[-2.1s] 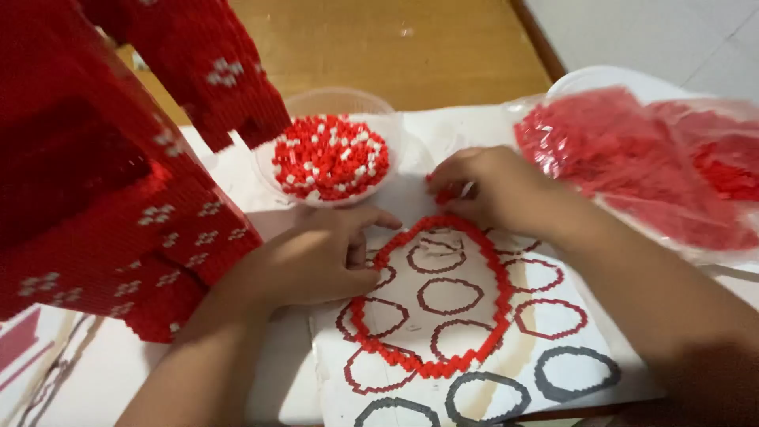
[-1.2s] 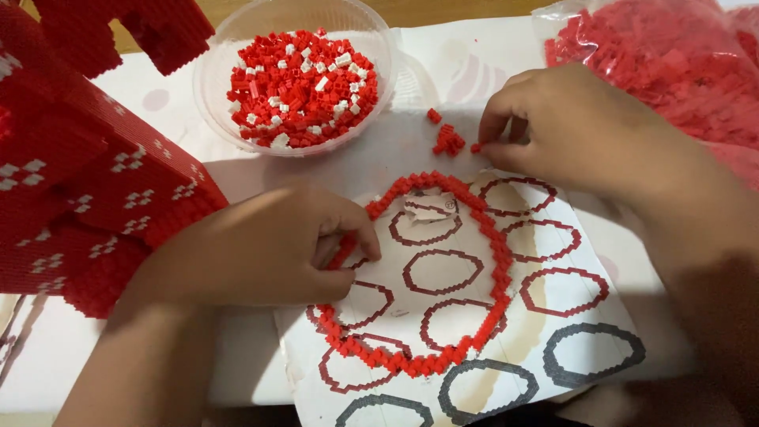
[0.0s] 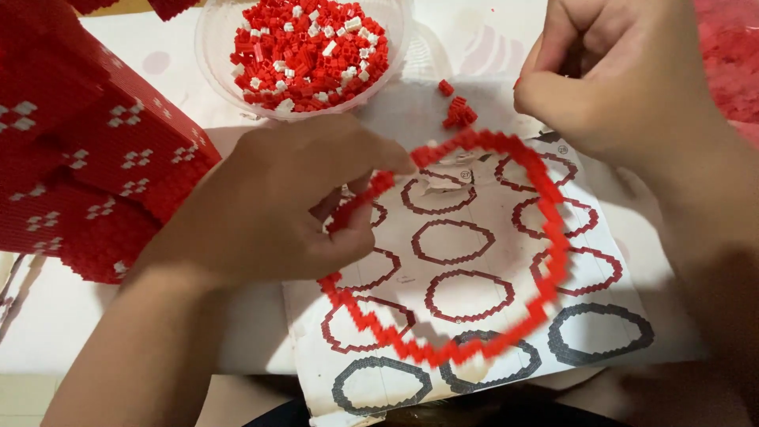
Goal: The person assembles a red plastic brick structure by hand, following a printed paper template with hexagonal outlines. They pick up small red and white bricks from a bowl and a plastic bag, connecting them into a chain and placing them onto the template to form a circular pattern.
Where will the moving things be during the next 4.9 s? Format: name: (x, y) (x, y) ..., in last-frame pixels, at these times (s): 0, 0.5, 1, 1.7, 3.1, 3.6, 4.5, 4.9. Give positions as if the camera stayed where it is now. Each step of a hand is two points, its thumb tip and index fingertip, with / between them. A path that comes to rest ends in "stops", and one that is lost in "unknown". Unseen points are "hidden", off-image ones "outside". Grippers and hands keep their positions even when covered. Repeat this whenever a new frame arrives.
ring of red bricks: (445, 246) (456, 233) (459, 233) (458, 230) (446, 293) (365, 298) (349, 306) (342, 308)
small red brick: (516, 87) (489, 162) (465, 186) (458, 199) (465, 218) (514, 255) (524, 272) (492, 245)
left hand: (361, 202)/(408, 175) (398, 204)/(410, 175) (374, 194)/(381, 196) (346, 194)/(387, 192) (391, 234)/(401, 182) (393, 200)/(411, 178) (417, 220)/(414, 226) (438, 333)/(372, 310)
right hand: (537, 100)/(541, 97) (502, 174)/(505, 167) (470, 208)/(454, 190) (472, 209)/(456, 201) (483, 224)/(467, 226) (522, 269)/(504, 268) (533, 278)/(520, 279) (508, 255)/(512, 253)

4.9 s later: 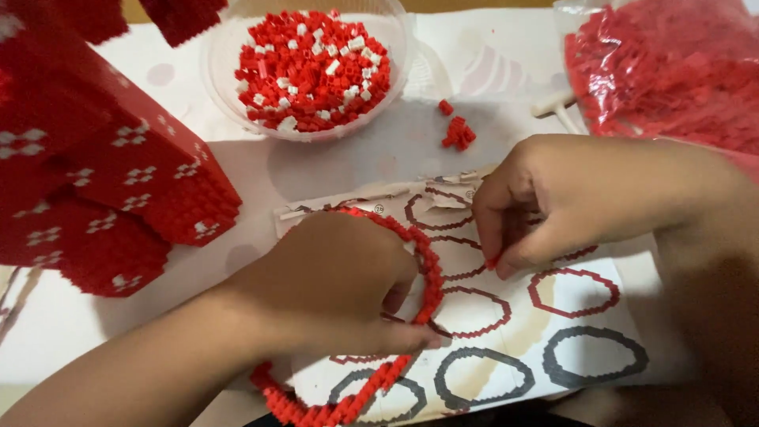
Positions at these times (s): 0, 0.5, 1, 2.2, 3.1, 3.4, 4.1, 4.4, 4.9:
ring of red bricks: (344, 317) (328, 315) (332, 307) (333, 313) (372, 308) (344, 316) (394, 271) (395, 257) (395, 254)
small red brick: (492, 263) (475, 258) (458, 252) hidden (488, 238) (487, 241) (493, 244) (495, 246) (499, 248)
left hand: (435, 347)/(372, 321) (412, 339)/(346, 312) (416, 323)/(348, 307) (437, 312)/(345, 300) (455, 365)/(447, 312) (406, 353)/(415, 305) (457, 351)/(454, 312) (464, 322)/(461, 306) (457, 310)/(442, 310)
right hand: (508, 273)/(512, 272) (491, 270)/(500, 270) (473, 258)/(470, 251) (441, 281)/(442, 283) (498, 245)/(489, 231) (500, 251)/(489, 239) (519, 242)/(515, 252) (524, 257)/(521, 267) (513, 250)/(508, 262)

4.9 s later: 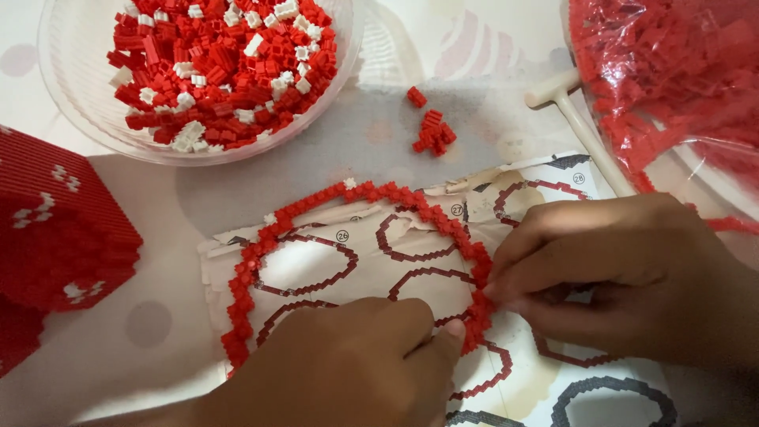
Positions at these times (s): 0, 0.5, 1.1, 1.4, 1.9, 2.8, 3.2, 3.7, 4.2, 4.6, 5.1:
ring of red bricks: (357, 297) (357, 296) (357, 296) (356, 297) (357, 297) (372, 328) (396, 407) (394, 415) outside (469, 419) (447, 303)
left hand: (438, 367)/(420, 370) (448, 386)/(429, 364) (442, 395)/(435, 355) (442, 392)/(437, 354) (448, 390)/(433, 362) outside/(503, 396) outside outside outside/(537, 413) (388, 236)/(428, 258) (300, 177)/(344, 181)
right hand: (507, 293)/(502, 310) (510, 292)/(503, 311) (513, 285)/(507, 308) (515, 285)/(507, 310) (513, 293)/(507, 323) (493, 306)/(478, 272) outside/(495, 367) outside/(507, 398) (540, 364)/(649, 331) (557, 279)/(564, 104) (541, 167)/(505, 226)

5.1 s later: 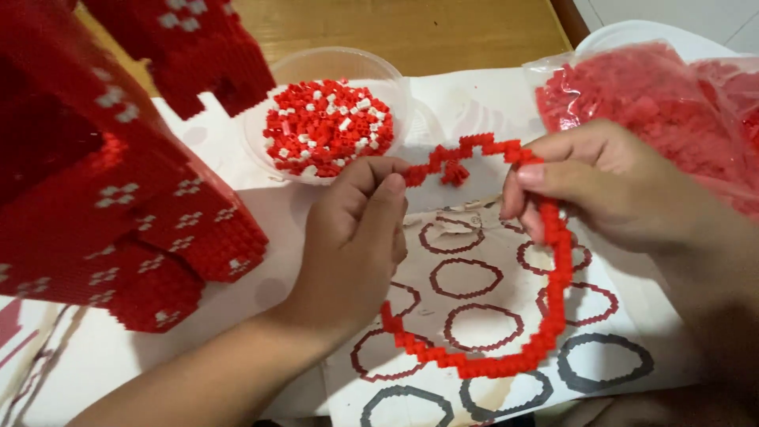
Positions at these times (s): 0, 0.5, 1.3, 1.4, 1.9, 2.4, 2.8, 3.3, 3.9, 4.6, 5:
ring of red bricks: (472, 255) (530, 349) (518, 355) (510, 360) (509, 363) (512, 364) (521, 357) (483, 336) (460, 316) (450, 315) (418, 325)
left hand: (394, 180)/(413, 185) (497, 278)/(464, 309) (493, 285)/(465, 317) (478, 293)/(468, 314) (477, 299)/(456, 325) (487, 306)/(459, 334) (484, 301)/(487, 308) (474, 264)/(471, 291) (444, 217)/(430, 254) (415, 223)/(395, 259) (419, 235)/(397, 260)
right hand: (518, 177)/(504, 215) (502, 289)/(525, 322) (503, 290)/(520, 332) (503, 294)/(520, 339) (501, 302)/(520, 340) (511, 306)/(525, 343) (504, 289)/(521, 331) (497, 252)/(502, 281) (504, 230)/(494, 247) (514, 217)/(484, 245) (495, 266)/(486, 268)

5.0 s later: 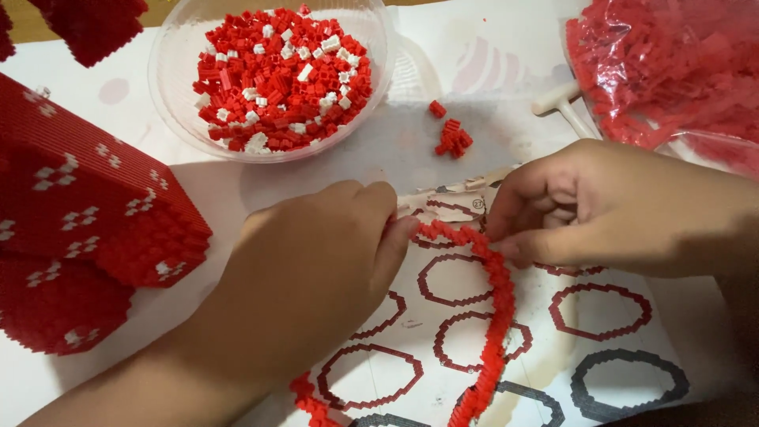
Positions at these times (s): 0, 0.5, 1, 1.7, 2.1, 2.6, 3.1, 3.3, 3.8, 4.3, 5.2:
ring of red bricks: (401, 332) (408, 328) (400, 329) (391, 337) (387, 339) (391, 336) (397, 314) (394, 306) (395, 313) (403, 305) (405, 297)
left hand: (404, 218)/(376, 248) (406, 207)/(377, 236) (417, 227)/(409, 213) (473, 419)/(492, 328) outside/(507, 324) outside/(495, 309) (499, 366)/(478, 373) (469, 369)/(477, 361) (471, 359)/(430, 374) (447, 415)/(448, 402) (462, 368)/(522, 312)
right hand: (500, 256)/(489, 255) (527, 234)/(501, 251) (549, 208)/(511, 248) (509, 133)/(502, 122) (354, 87)/(342, 75) (330, 88)/(335, 112) (552, 243)/(557, 253) (525, 256)/(511, 255) (521, 277)/(511, 258) (530, 249)/(524, 243) (537, 239)/(535, 244)

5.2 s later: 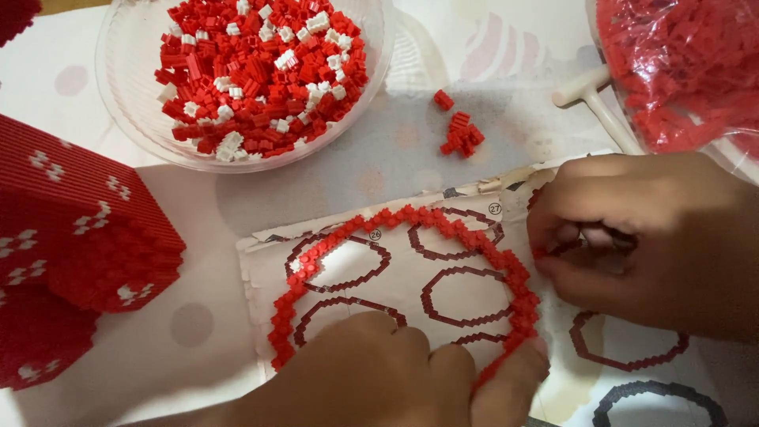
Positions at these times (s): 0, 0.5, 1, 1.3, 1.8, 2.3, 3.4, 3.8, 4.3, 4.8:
left hand: (464, 403)/(534, 342) (469, 398)/(517, 328) (472, 423)/(488, 312) (460, 405)/(496, 332) (468, 403)/(499, 332) (454, 390)/(483, 334) (468, 387)/(476, 355) (462, 388)/(470, 353) (456, 389)/(481, 336) (461, 402)/(461, 405)
right hand: (550, 254)/(548, 261) (550, 259)/(547, 256) (557, 256)/(549, 253) (552, 258)/(549, 253) (552, 264)/(548, 247) (545, 245)/(541, 244) (573, 326)/(530, 348) (570, 316)/(536, 332) (568, 296)/(548, 311) (563, 258)/(543, 241)

